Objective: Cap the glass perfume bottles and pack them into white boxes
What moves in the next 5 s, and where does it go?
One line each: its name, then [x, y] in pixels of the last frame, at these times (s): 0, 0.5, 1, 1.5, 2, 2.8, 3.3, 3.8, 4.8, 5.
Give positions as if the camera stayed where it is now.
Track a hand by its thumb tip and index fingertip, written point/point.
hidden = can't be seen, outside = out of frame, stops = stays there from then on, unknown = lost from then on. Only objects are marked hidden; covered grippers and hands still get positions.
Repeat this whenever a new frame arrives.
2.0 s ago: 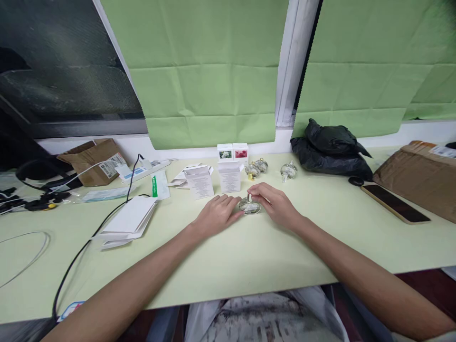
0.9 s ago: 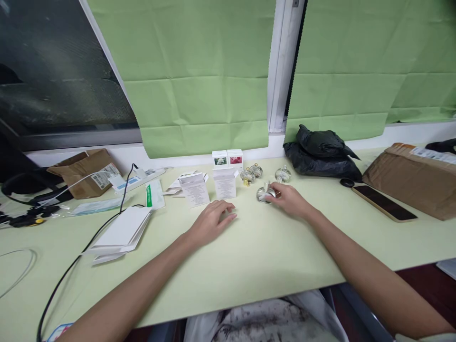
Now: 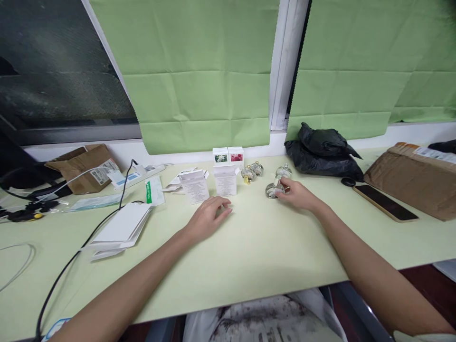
round glass perfume bottle: [248, 174] [248, 174] [248, 173] [250, 172] [250, 172] [231, 205] [230, 207] [229, 207] [233, 208] [234, 209]
right hand: [275, 194]/[279, 192] [255, 184]/[256, 172] [248, 181]/[254, 170] [249, 175]/[255, 168] [252, 173]/[252, 167] [238, 205]/[233, 198] [240, 199]/[238, 190] [247, 183]/[250, 179] [237, 196]/[229, 197] [238, 198]/[229, 200]

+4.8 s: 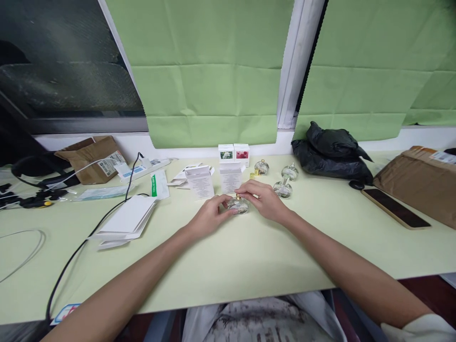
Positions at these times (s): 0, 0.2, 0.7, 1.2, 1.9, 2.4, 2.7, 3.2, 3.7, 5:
right hand: [243, 194]/[235, 194] [244, 195]/[234, 197] [243, 196]/[236, 200] [244, 198]/[237, 200] [244, 198]/[239, 200] [249, 200]/[241, 201] [242, 197]/[241, 202] [242, 198]/[241, 203] [243, 198]/[238, 196] [247, 198]/[244, 204]

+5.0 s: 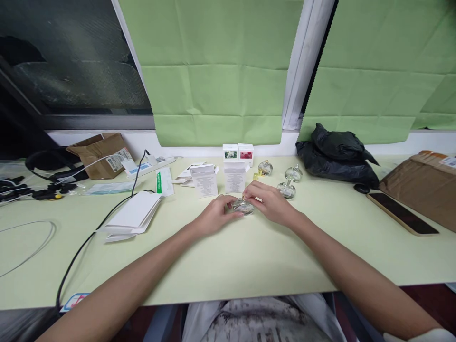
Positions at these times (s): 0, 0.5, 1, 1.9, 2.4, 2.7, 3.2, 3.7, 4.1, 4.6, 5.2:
left hand: [245, 214]/[241, 207] [242, 213]/[234, 214] [243, 213]/[235, 214] [243, 212]/[233, 215] stops

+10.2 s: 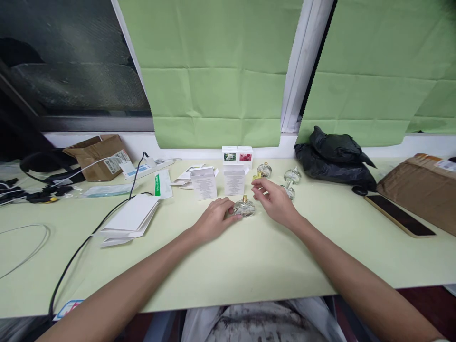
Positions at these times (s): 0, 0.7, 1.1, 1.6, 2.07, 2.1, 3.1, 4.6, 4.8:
gold bottle cap: [255, 178] [255, 178] [256, 178] [255, 180] [254, 182] [254, 182] [245, 194] [243, 200] [243, 200]
left hand: [242, 215]/[233, 217] [239, 212]/[237, 204] stops
right hand: [256, 190]/[252, 186] [256, 191]/[249, 179] [256, 190]/[249, 179] [256, 186]/[249, 177] [256, 184]/[249, 179] [255, 184]/[250, 179] [249, 199]/[243, 191] [248, 201]/[240, 200] [248, 202]/[240, 200]

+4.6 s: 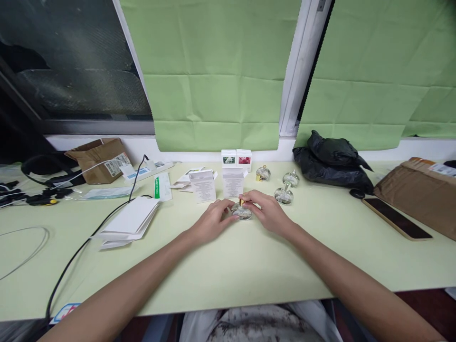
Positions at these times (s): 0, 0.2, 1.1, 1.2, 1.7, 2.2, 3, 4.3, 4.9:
left hand: [239, 216]/[237, 209] [238, 216]/[237, 208] [239, 216]/[237, 209] [239, 216]/[237, 209] [238, 215]/[237, 210] [238, 216]/[237, 210] [239, 220]/[236, 207] [203, 184]/[198, 180] [199, 182]/[196, 179]
right hand: [247, 204]/[239, 202] [247, 204]/[239, 203] [246, 205]/[240, 204] [246, 205]/[240, 204] [246, 205]/[240, 202] [244, 205]/[239, 197] [242, 213]/[240, 198] [242, 215]/[242, 203] [243, 217]/[243, 204]

